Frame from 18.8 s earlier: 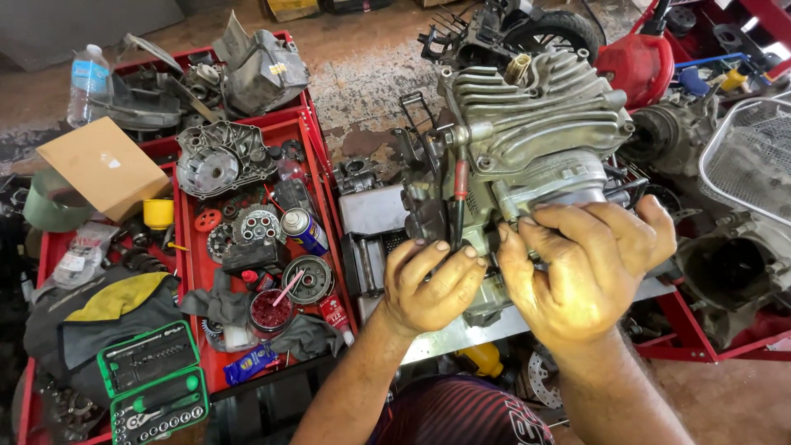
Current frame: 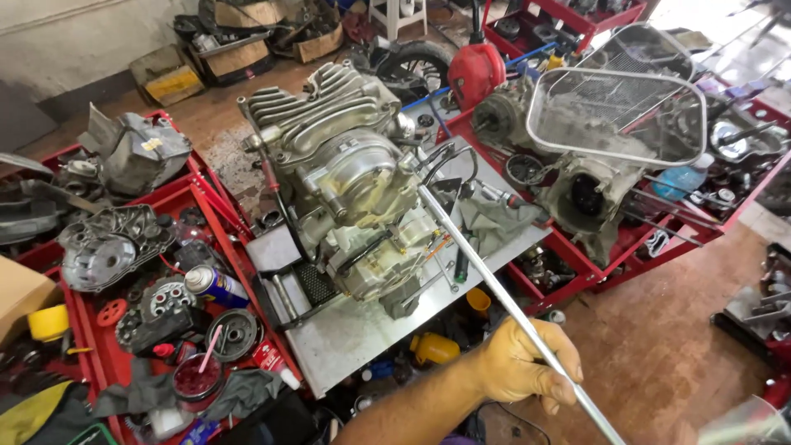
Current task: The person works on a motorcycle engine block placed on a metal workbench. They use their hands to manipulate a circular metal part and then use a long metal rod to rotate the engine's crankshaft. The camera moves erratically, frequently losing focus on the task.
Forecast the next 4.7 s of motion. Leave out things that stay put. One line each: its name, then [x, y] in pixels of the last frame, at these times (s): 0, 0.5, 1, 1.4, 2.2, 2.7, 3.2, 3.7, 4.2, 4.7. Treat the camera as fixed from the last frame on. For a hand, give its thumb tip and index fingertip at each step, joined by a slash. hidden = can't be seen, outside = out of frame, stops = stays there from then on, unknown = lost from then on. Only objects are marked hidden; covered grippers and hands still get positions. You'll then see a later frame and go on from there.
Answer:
long silver T-handle socket wrench: [522, 319] [529, 325] [524, 328] [518, 321] [508, 368] [402, 341] [272, 326] [335, 306] stops
torque wrench with black and green handle: [462, 251] [462, 251] [462, 251] [462, 251] [462, 251] [462, 251] [480, 225] [500, 196] [512, 231] [503, 246]
left hand: [565, 389]/[575, 373] [558, 381]/[568, 364] [550, 372]/[550, 354] [542, 353]/[542, 343] [433, 394]/[435, 384] [346, 380]/[331, 373] [310, 377]/[297, 359] [305, 325]/[304, 328] [293, 290]/[278, 288] [379, 307]/[388, 295]

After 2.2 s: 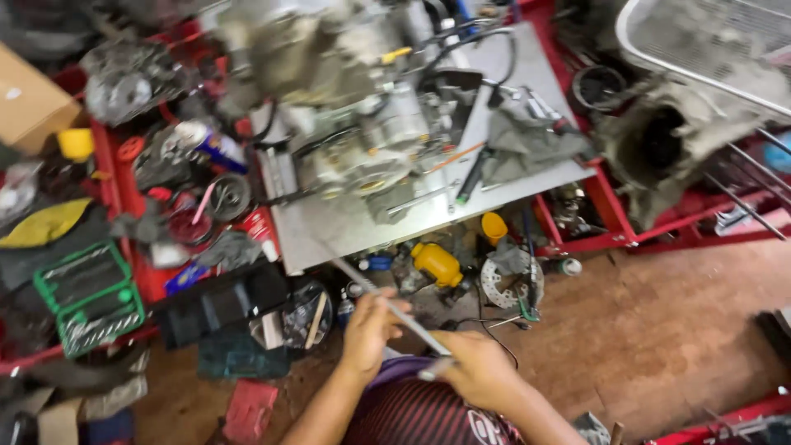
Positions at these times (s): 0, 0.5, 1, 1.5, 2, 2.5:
long silver T-handle socket wrench: [389, 307] [296, 243] [184, 191] [250, 187] stops
torque wrench with black and green handle: [478, 163] [478, 163] [505, 139] [536, 112] [527, 158] [493, 173]
left hand: [385, 300]/[393, 292] [311, 263]/[302, 253] [283, 251]/[277, 232] [290, 203]/[290, 205] [283, 164]/[271, 159] [330, 202]/[345, 191]
right hand: [431, 367]/[425, 338] [450, 240]/[468, 220] [460, 196]/[487, 181] [475, 178]/[490, 173] [513, 177]/[535, 173] [530, 148]/[557, 128]

